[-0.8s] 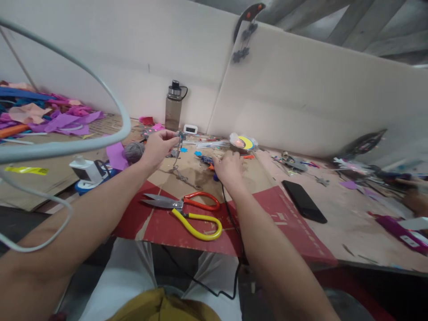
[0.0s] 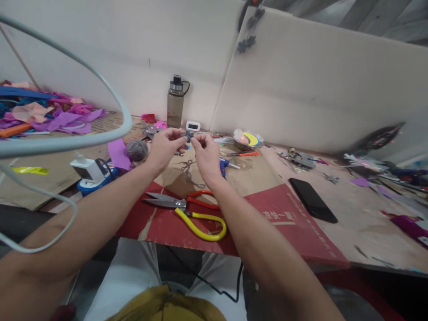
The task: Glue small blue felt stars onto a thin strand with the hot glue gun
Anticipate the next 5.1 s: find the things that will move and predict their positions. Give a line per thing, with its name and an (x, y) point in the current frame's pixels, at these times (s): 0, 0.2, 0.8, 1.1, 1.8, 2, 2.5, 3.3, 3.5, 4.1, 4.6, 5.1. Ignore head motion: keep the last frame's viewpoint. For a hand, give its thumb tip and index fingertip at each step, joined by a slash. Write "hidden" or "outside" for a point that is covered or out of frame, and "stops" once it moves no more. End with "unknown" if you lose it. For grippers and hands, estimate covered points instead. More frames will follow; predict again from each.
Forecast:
thin strand with blue-gray felt star: (189, 136) (190, 137) (191, 139) (192, 140) (193, 141) (192, 142) (188, 142) (192, 145) (191, 147) (192, 151) (154, 122) (171, 132)
left hand: (190, 138)/(187, 135) (192, 140)/(187, 138) (195, 142)/(191, 140) (195, 144)/(192, 142) (194, 142)/(193, 142) (193, 141)/(191, 142) (190, 140)/(189, 144) (192, 139)/(192, 147) (192, 147)/(193, 146) (194, 156)/(194, 155) (156, 119)/(152, 120) (172, 131)/(169, 132)
right hand: (193, 138)/(194, 141) (193, 137)/(194, 143) (196, 135)/(196, 144) (197, 135)/(197, 146) (197, 135)/(198, 145) (196, 135)/(198, 146) (193, 137)/(196, 146) (195, 140)/(196, 148) (193, 144)/(196, 151) (192, 150)/(195, 155) (201, 136)/(201, 146) (189, 153)/(189, 156)

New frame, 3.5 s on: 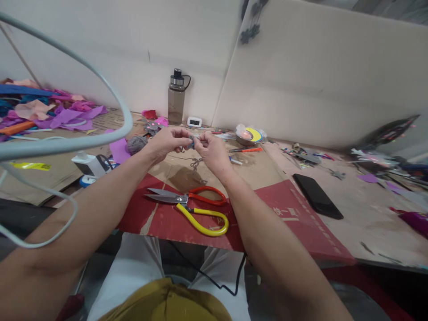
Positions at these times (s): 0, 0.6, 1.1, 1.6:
thin strand with blue-gray felt star: (193, 143) (193, 147) (154, 117) (172, 128)
left hand: (193, 142)/(194, 141) (195, 151)/(195, 150) (156, 115)/(153, 115) (173, 126)/(170, 127)
right hand: (194, 139)/(197, 146) (193, 145)/(196, 150) (202, 131)/(203, 140) (190, 148)/(191, 152)

